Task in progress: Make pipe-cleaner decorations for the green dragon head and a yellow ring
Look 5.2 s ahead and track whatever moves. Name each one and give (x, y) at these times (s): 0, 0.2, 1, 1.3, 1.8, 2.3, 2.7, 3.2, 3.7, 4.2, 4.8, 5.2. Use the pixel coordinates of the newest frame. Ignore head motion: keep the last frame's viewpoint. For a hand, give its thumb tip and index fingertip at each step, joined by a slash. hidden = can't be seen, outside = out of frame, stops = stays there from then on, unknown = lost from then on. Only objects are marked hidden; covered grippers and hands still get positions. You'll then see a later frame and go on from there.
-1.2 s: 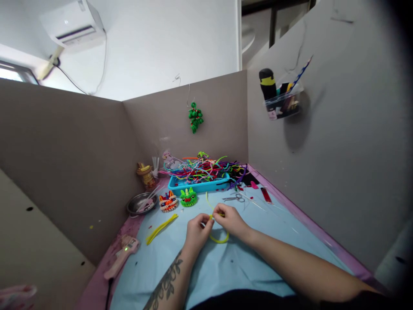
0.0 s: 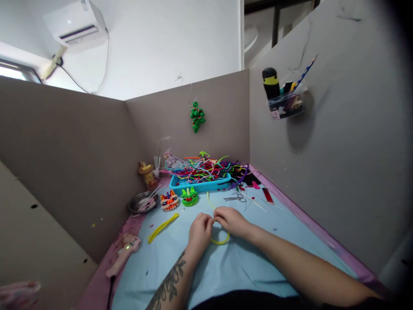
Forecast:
left hand: (212, 219)/(213, 224) (214, 219)/(211, 225) (211, 222)/(215, 221) (212, 222)/(213, 226) (214, 219)/(211, 223) (211, 222)/(209, 226) (209, 220)/(210, 220) (208, 219)/(210, 220) (208, 220)/(211, 218) (207, 220)/(212, 216) (209, 220)/(211, 219) (209, 220)/(210, 220)

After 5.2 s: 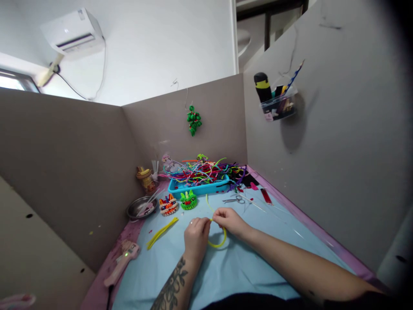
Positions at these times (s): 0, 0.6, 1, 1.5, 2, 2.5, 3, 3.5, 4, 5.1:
left hand: (208, 223)/(210, 223) (208, 223)/(208, 223) (207, 222)/(209, 223) (208, 222)/(210, 224) (213, 229)/(211, 232) (210, 221)/(210, 228) (207, 225)/(208, 228) (213, 223)/(213, 228) (209, 221)/(208, 226) (213, 224)/(210, 230)
right hand: (213, 219)/(216, 222) (213, 220)/(215, 223) (212, 219)/(215, 223) (214, 219)/(215, 222) (217, 223)/(215, 227) (218, 220)/(217, 224) (215, 213)/(212, 212) (217, 221)/(215, 220) (215, 220)/(216, 224) (218, 229)/(215, 228)

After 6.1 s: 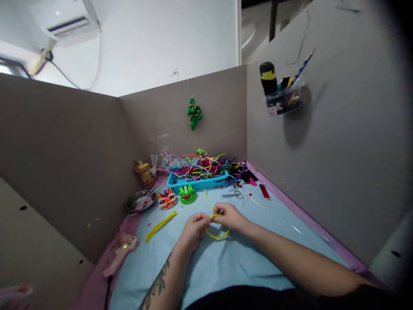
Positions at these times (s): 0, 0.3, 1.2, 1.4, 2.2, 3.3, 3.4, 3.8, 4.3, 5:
right hand: (213, 220)/(215, 218) (214, 219)/(214, 220) (215, 218)/(211, 211) (213, 216)/(212, 210) (215, 217)/(216, 216) (216, 218)/(211, 218) (215, 217)/(212, 219) (213, 216)/(213, 216) (214, 213)/(212, 209) (213, 214)/(214, 212)

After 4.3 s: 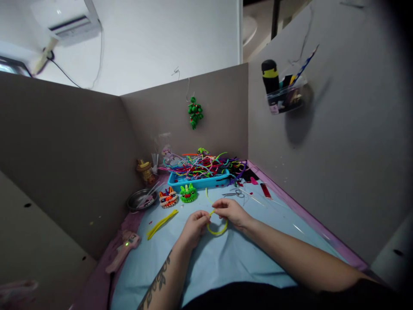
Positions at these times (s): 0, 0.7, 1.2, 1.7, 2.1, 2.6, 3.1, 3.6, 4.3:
yellow pipe-cleaner ring: (217, 223) (218, 222) (218, 224) (217, 222) (216, 231) (217, 227) (214, 228) (214, 231) (216, 234)
right hand: (214, 212)/(213, 207) (214, 212)/(215, 211) (218, 221)/(218, 222) (219, 219)/(218, 220) (215, 215)/(216, 218) (215, 215)/(215, 218) (213, 216)/(211, 218) (213, 219)/(214, 222) (215, 221)/(215, 225)

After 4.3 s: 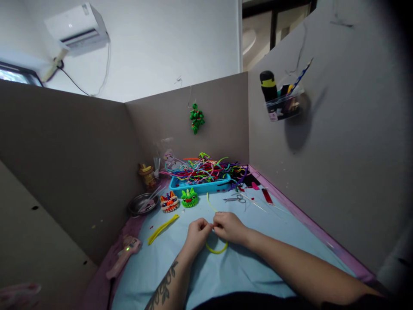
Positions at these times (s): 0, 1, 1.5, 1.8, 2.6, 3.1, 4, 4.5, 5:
yellow pipe-cleaner ring: (217, 240) (216, 225) (214, 222) (214, 222) (215, 224) (216, 223) (215, 231) stops
left hand: (211, 226)/(208, 232) (209, 220)/(208, 220) (205, 218)/(204, 222) (205, 218)/(206, 220) (206, 219)/(206, 224) (205, 218)/(206, 221) (210, 222)/(211, 225) stops
right hand: (216, 227)/(217, 231) (221, 215)/(220, 219) (217, 216)/(215, 209) (217, 214)/(215, 215) (218, 207)/(217, 215) (218, 214)/(219, 217) (212, 222)/(214, 224) stops

